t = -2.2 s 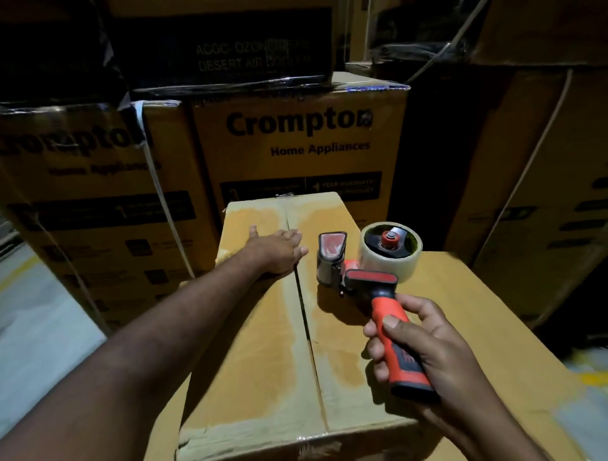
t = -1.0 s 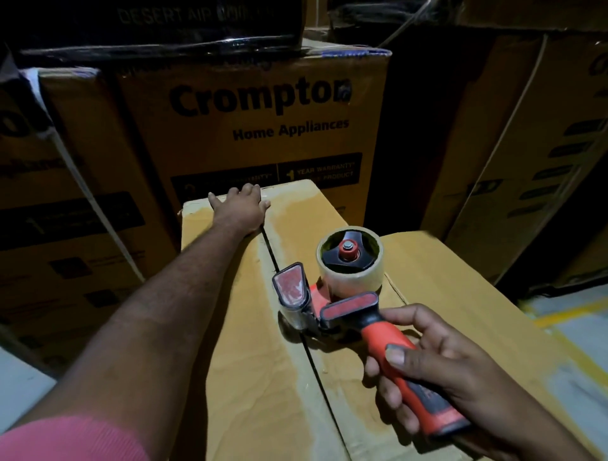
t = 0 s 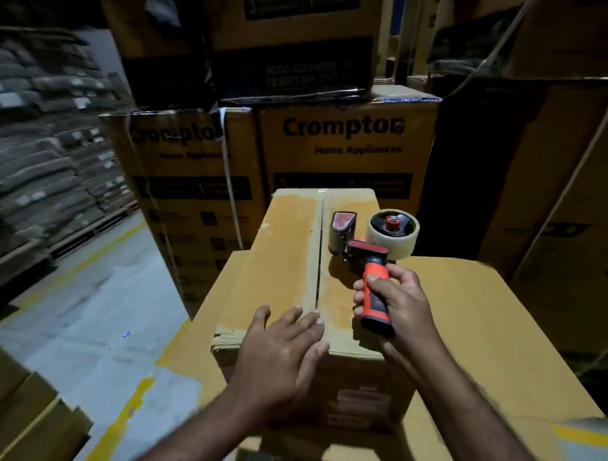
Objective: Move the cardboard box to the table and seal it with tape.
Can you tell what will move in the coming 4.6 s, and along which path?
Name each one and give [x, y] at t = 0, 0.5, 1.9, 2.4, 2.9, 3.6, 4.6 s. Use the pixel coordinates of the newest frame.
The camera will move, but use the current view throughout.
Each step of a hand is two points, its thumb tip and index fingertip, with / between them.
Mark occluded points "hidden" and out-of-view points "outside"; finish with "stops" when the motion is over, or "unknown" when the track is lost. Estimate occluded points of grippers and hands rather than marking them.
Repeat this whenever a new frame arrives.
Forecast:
brown boAt cardboard box: [313, 295] [377, 293] [360, 286] stops
red and black tape dispenser: [372, 257] [330, 294] [292, 246] [269, 243] [239, 239] [247, 242] [230, 263]
left hand: [326, 341]/[327, 322] [285, 289]/[277, 293] [268, 243]/[279, 251] [238, 235]/[250, 245] [218, 256]/[228, 250] [222, 234]/[224, 233] [217, 255]/[220, 253]
right hand: [367, 275]/[379, 260] [325, 338]/[341, 306] [289, 312]/[297, 272] [268, 309]/[278, 266] [246, 293]/[255, 257] [256, 293]/[263, 254] [246, 312]/[241, 271]

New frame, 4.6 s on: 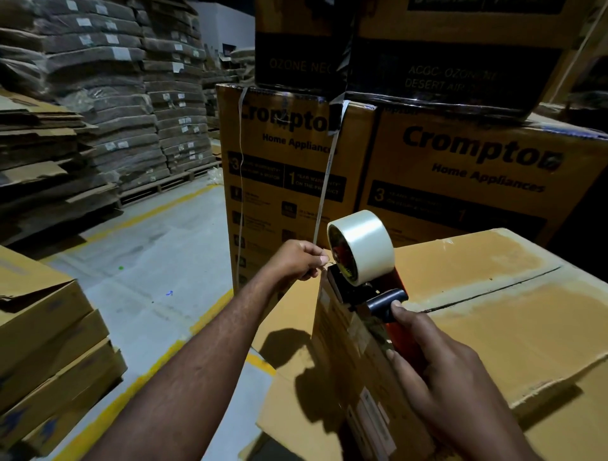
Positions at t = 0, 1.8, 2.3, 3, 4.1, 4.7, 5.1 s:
brown boAt cardboard box: [447, 333] [447, 333] [448, 332] [455, 342] [499, 382] stops
red and black tape dispenser: [372, 290] [375, 320] [457, 437] outside outside outside outside
left hand: [322, 261]/[326, 260] [344, 283]/[345, 274] [361, 276]/[363, 270] [391, 331]/[388, 307] [437, 375]/[434, 358] [442, 443]/[446, 387] [443, 432]/[447, 392]
right hand: [387, 357]/[386, 303] [399, 399]/[389, 330] outside/[493, 459] outside outside outside outside

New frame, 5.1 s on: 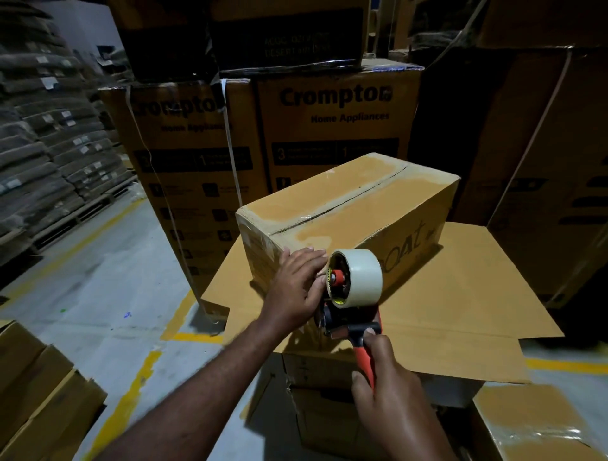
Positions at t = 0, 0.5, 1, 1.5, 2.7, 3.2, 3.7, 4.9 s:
brown boAt cardboard box: [344, 228] [344, 228] [344, 222] [344, 217] [353, 222] [360, 220] [339, 245] [339, 230]
red and black tape dispenser: [353, 312] [419, 245] [292, 178] [279, 194] [279, 195] [286, 190] [373, 162] [436, 119]
left hand: [321, 273]/[323, 254] [320, 254]/[298, 240] [294, 259]/[264, 237] [260, 217]/[252, 214] [277, 244]/[262, 239] [302, 254]/[279, 235] [233, 259]/[226, 257] [401, 123]/[405, 136]
right hand: [350, 362]/[362, 325] [413, 300]/[429, 260] [296, 219]/[304, 187] [279, 216]/[287, 197] [279, 212]/[286, 197] [282, 209]/[289, 195] [365, 194]/[376, 172] [433, 154]/[446, 129]

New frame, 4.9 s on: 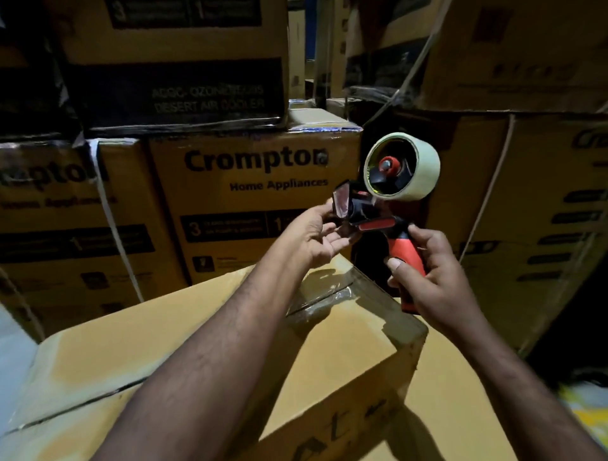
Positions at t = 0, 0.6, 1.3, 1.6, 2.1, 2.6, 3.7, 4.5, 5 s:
brown boAt cardboard box: [242, 371] [242, 371] [242, 371] [242, 371] [242, 371] [242, 371] [294, 333] [284, 351] [297, 376]
red and black tape dispenser: [388, 214] [369, 218] [365, 235] [366, 235] [366, 236] [392, 254] [435, 280] [478, 329] [486, 341]
left hand: [341, 207]/[348, 222] [327, 229]/[332, 227] [322, 234]/[323, 234] [317, 240]/[318, 243] [333, 239]/[322, 246] [336, 237]/[322, 245] [386, 264]/[379, 268] [398, 282]/[371, 299] [415, 307]/[403, 322]
right hand: [389, 265]/[404, 228] [380, 260]/[386, 224] [374, 269]/[379, 241] [376, 270]/[380, 242] [375, 266]/[379, 237] [416, 294]/[410, 261] [463, 326]/[456, 287] [515, 393]/[509, 346] [516, 406]/[515, 354]

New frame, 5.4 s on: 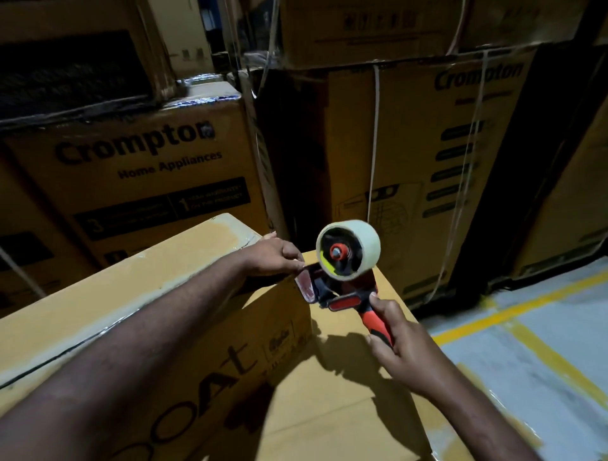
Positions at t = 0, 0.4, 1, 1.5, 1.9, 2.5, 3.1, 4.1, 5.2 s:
brown boAt cardboard box: [171, 337] [159, 341] [159, 341] [159, 341] [159, 341] [159, 341] [159, 341] [134, 368] [135, 356]
red and black tape dispenser: [347, 285] [350, 293] [343, 300] [342, 298] [342, 305] [342, 300] [352, 302] [341, 302] [334, 299]
left hand: [309, 261]/[301, 270] [311, 257]/[314, 261] [313, 263]/[319, 260] [310, 264]/[312, 264] [311, 270]/[313, 265] [312, 268]/[313, 266] [311, 280]/[312, 258] [295, 288]/[275, 265] [148, 439]/[152, 401]
right hand: [365, 334]/[367, 293] [361, 344]/[366, 307] [344, 354]/[354, 319] [341, 350]/[351, 316] [344, 357]/[352, 325] [350, 349]/[353, 315] [358, 351]/[363, 320] [338, 332]/[347, 312] [344, 322]/[350, 310]

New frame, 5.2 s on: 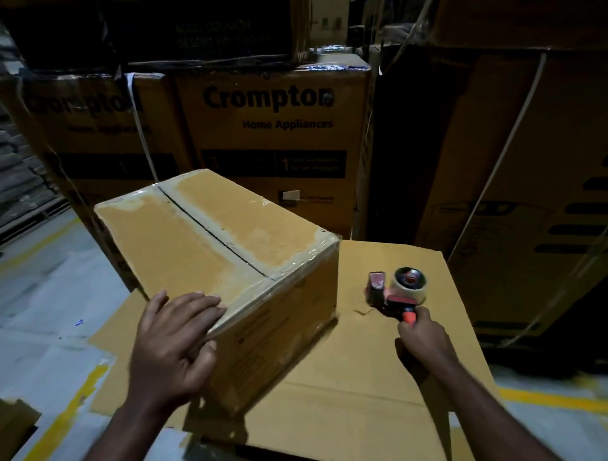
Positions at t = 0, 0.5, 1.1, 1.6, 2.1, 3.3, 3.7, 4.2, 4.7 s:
brown boAt cardboard box: [223, 271] [218, 274] [219, 278] [214, 275] [214, 275] [214, 275] [214, 275] [214, 275] [209, 271]
red and black tape dispenser: [399, 297] [390, 289] [369, 299] stops
left hand: [216, 336]/[225, 311] [219, 320]/[220, 310] [193, 316]/[203, 302] [186, 323]/[198, 292] [188, 320]/[205, 309] [197, 354]/[168, 334] [198, 353]/[187, 325] [193, 353]/[188, 329] [147, 257]/[125, 243]
right hand: [402, 323]/[411, 314] [390, 311]/[397, 306] [221, 310]/[216, 300] [259, 295]/[248, 286] [329, 257]/[315, 241] [230, 299]/[230, 296] [231, 325]/[203, 312] [289, 272]/[294, 256] [233, 276]/[238, 272]

